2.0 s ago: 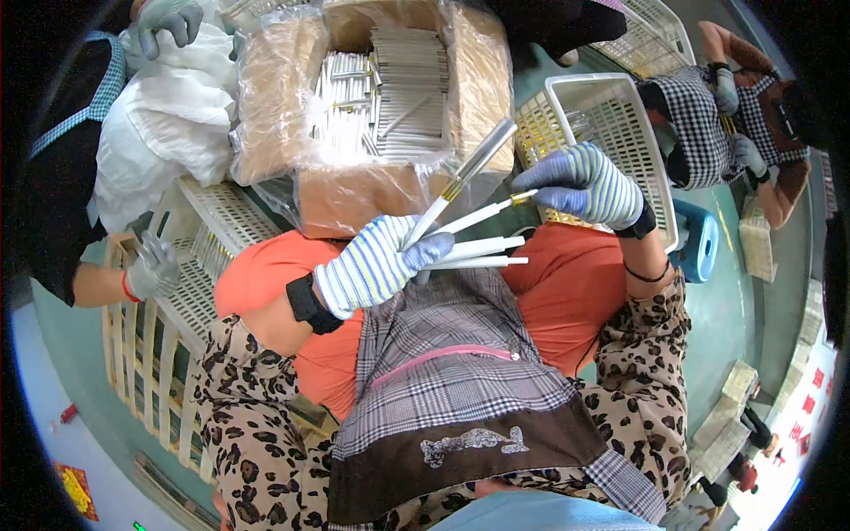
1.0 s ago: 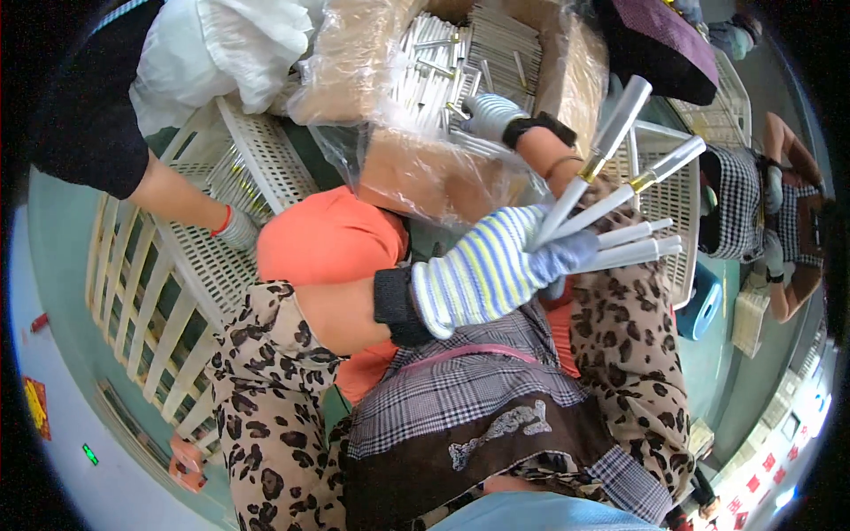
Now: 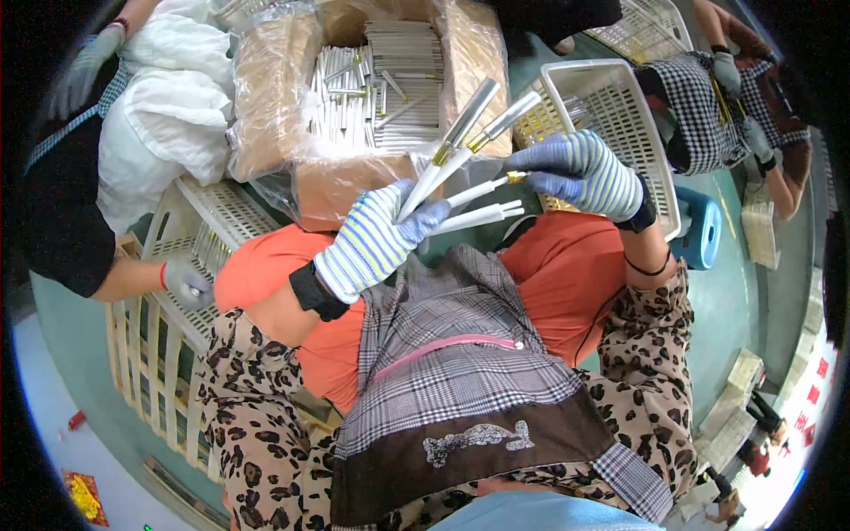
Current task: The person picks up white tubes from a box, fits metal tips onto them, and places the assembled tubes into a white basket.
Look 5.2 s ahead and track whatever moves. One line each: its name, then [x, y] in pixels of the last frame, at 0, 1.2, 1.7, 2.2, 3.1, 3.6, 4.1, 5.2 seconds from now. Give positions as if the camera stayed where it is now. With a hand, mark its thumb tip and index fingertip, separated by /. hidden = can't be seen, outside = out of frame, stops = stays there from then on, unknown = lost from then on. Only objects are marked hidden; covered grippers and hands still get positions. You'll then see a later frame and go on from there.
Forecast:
first bunch of white tubes: [436, 202] [443, 163] [445, 156] [426, 182] [419, 193] [427, 201] [418, 188] [412, 139]
gold metal tip with clear sleeve: [506, 119] [455, 44] [467, 38] [473, 89] [481, 108] [497, 110] [477, 94] [408, 28]
gold metal tip with clear sleeve: [527, 175] [503, 69] [521, 65] [510, 130] [509, 157] [519, 168] [508, 135] [456, 28]
gold metal tip with clear sleeve: hidden hidden [434, 105] [533, 159] [518, 181] [514, 204] [462, 196] [471, 89]
left hand: [444, 212]/[428, 209] [462, 166]/[481, 161] [456, 164]/[463, 154] [442, 194]/[436, 183] [435, 210]/[410, 201] [440, 214]/[410, 208] [429, 200]/[413, 189] [428, 149]/[429, 148]
right hand: [533, 180]/[516, 161] [376, 128]/[384, 124] [444, 92]/[439, 80] [559, 154]/[545, 139] [539, 184]/[526, 168] [516, 211]/[506, 189] [481, 198]/[465, 170] [442, 102]/[433, 56]

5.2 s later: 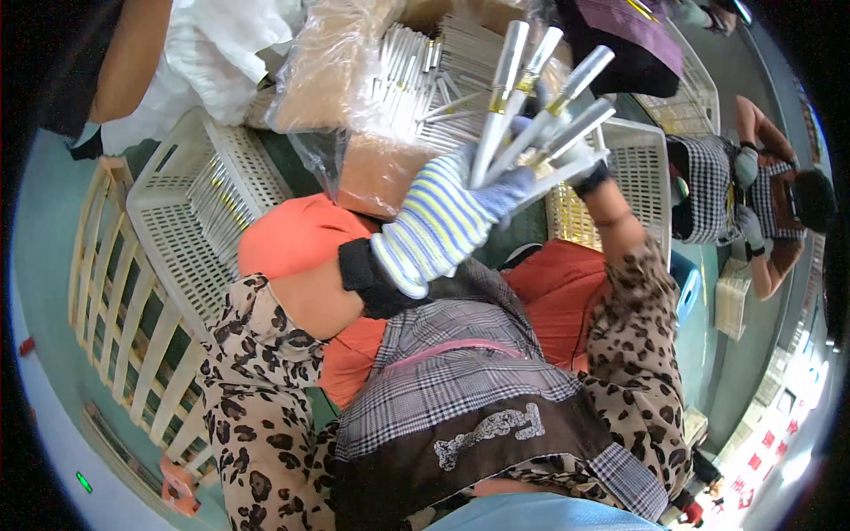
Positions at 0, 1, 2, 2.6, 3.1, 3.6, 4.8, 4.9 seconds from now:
first bunch of white tubes: [505, 157] [470, 185] [471, 213] [479, 173] [506, 218] [474, 281] [251, 244] [255, 245]
gold metal tip with clear sleeve: [539, 60] [535, 113] [556, 151] [538, 99] hidden hidden hidden hidden
gold metal tip with clear sleeve: [580, 80] [555, 142] [568, 189] [550, 114] hidden hidden hidden hidden
gold metal tip with clear sleeve: [572, 134] [524, 176] [528, 218] [527, 149] hidden hidden hidden hidden
gold metal tip with clear sleeve: hidden [576, 196] [553, 239] [572, 152] hidden hidden hidden hidden
left hand: [526, 173]/[511, 169] [483, 206]/[476, 190] [487, 243]/[468, 218] [501, 188]/[489, 190] [518, 261]/[504, 263] [502, 299]/[494, 293] [264, 239]/[258, 229] [256, 235]/[255, 234]
right hand: [500, 122]/[503, 77] [597, 192]/[591, 179] [556, 244]/[549, 227] [577, 166]/[563, 130] [535, 157]/[507, 136] [515, 188]/[484, 197] [530, 174]/[512, 171] [520, 182]/[505, 179]

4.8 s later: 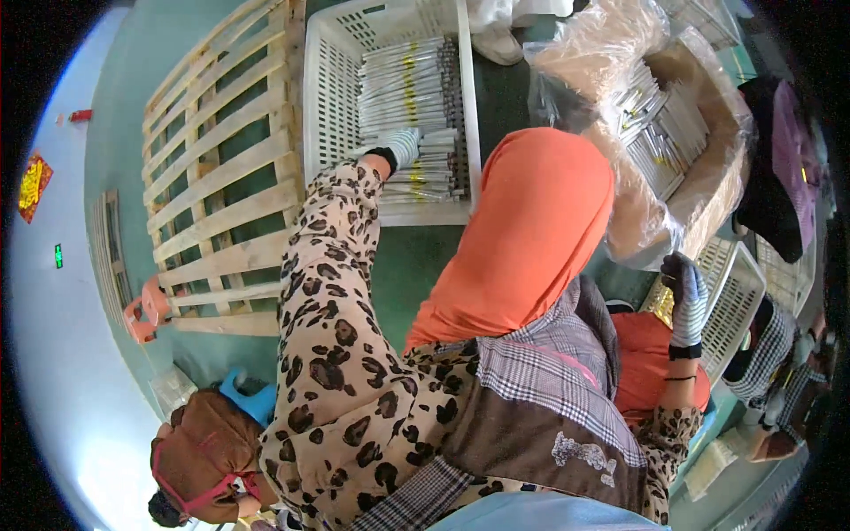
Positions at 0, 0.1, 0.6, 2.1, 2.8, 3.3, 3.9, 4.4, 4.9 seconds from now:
left hand: [422, 147]/[420, 135] [416, 139]/[411, 137] [408, 140]/[407, 127] [387, 127]/[378, 118] [380, 142]/[378, 144] [384, 189]/[377, 182] [397, 183]/[388, 183] [396, 168]/[391, 169] [386, 161]/[382, 160]
right hand: [691, 267]/[678, 253] [682, 267]/[670, 255] [673, 271]/[663, 261] [658, 271]/[648, 262] stops

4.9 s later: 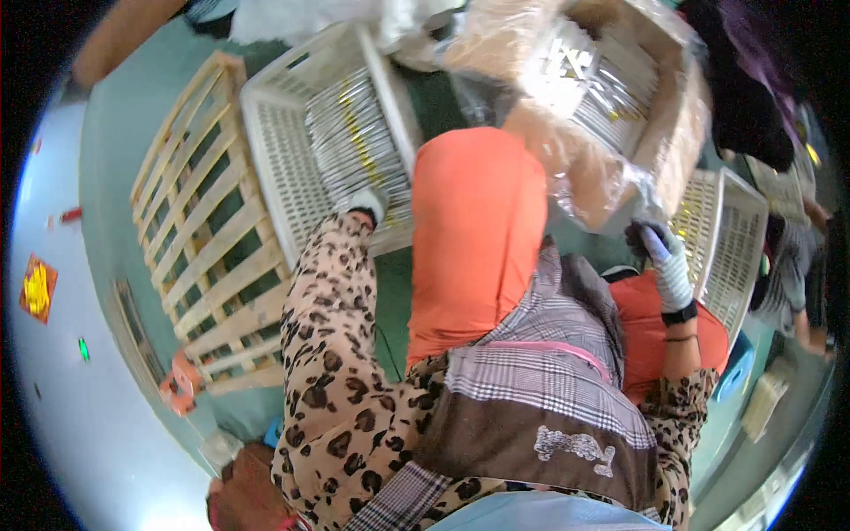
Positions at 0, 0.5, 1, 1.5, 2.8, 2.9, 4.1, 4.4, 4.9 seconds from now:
left hand: [369, 192]/[366, 191] outside/[468, 12] [607, 29]/[625, 46] [576, 1]/[611, 18] [605, 25]/[636, 50] [606, 25]/[636, 50] [626, 201]/[634, 165] [642, 198]/[632, 191] [637, 204]/[620, 198]
right hand: [644, 228]/[634, 221] [647, 218]/[634, 210] [618, 128]/[616, 121] [593, 125]/[594, 116] [581, 115]/[582, 107] [581, 114]/[582, 106] [665, 160]/[648, 146] [690, 167]/[682, 149] [672, 168]/[670, 172]

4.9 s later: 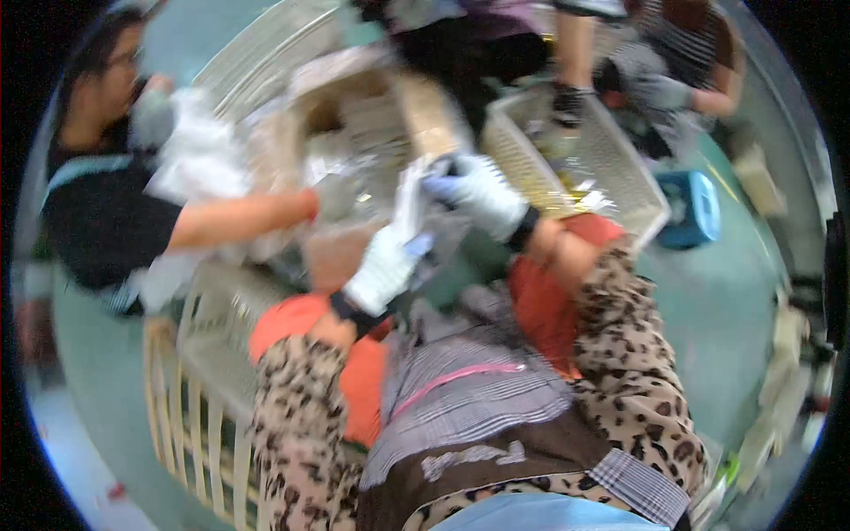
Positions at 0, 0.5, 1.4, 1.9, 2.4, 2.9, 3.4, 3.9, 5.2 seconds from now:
second bunch of white tubes: [409, 212] [376, 212] [401, 231] [443, 211] [440, 210] [417, 233] [451, 264] [424, 240] [439, 315]
left hand: [432, 234]/[427, 241] [389, 221]/[401, 235] [417, 242]/[427, 249] [364, 214]/[436, 220] [383, 208]/[423, 199] [426, 247]/[421, 231] [423, 271]/[433, 272] [409, 240]/[422, 247] [420, 297]/[422, 299]
right hand: [424, 182]/[430, 185] [441, 180]/[440, 160] [422, 188]/[413, 185] [432, 160]/[425, 165] [407, 198]/[410, 202] [411, 199]/[402, 222] [402, 156]/[398, 149] [392, 168]/[395, 163] [529, 243]/[513, 230]

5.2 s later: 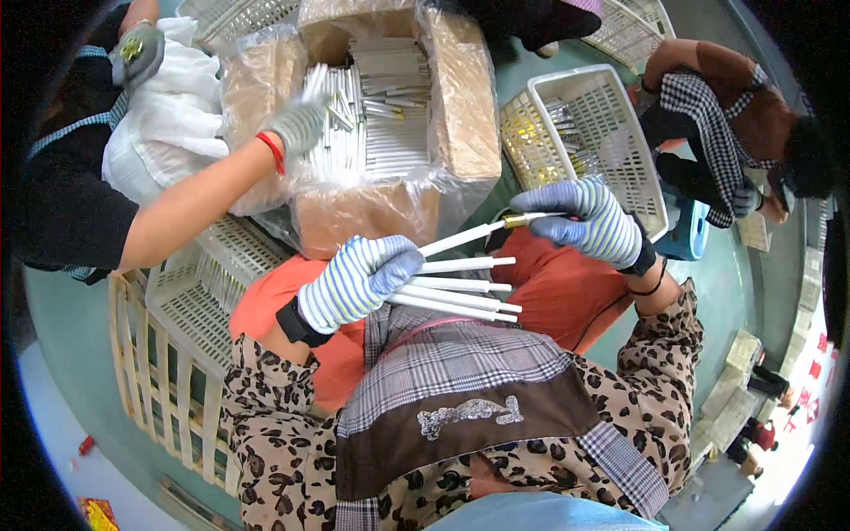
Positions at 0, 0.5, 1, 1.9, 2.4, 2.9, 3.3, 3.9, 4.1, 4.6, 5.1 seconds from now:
second bunch of white tubes: [432, 281] [435, 311] [439, 262] [439, 231] [418, 239] [419, 273] [428, 286] [408, 231] [411, 233] [407, 255] [412, 267]
gold metal tip with clear sleeve: [534, 218] [509, 255] [489, 131] [470, 110] [477, 137] [507, 186] [516, 199] [453, 121] [455, 122] [464, 148] [486, 164]
gold metal tip with clear sleeve: hidden hidden hidden [392, 97] [526, 159] [521, 220] [511, 237] [478, 155] [479, 153] [479, 181] [493, 197]
gold metal tip with clear sleeve: hidden hidden hidden [389, 126] [545, 198] [544, 262] [532, 287] [517, 196] [515, 197] [506, 246] [493, 262]
left hand: [416, 262]/[414, 261] [421, 286]/[417, 285] [418, 259]/[419, 258] [419, 224]/[414, 232] [407, 228]/[403, 237] [415, 261]/[410, 259] [417, 274]/[414, 271] [397, 223]/[390, 222] [400, 224]/[393, 223] [398, 239]/[387, 239] [408, 254]/[392, 255]
right hand: [540, 228]/[525, 209] [515, 262]/[503, 243] [382, 105]/[385, 100] [389, 105]/[392, 102] [537, 152]/[535, 139] [523, 226]/[512, 208] [508, 243]/[501, 228] [526, 151]/[520, 138] [524, 152]/[519, 138] [509, 256]/[497, 225] [490, 274]/[483, 254]

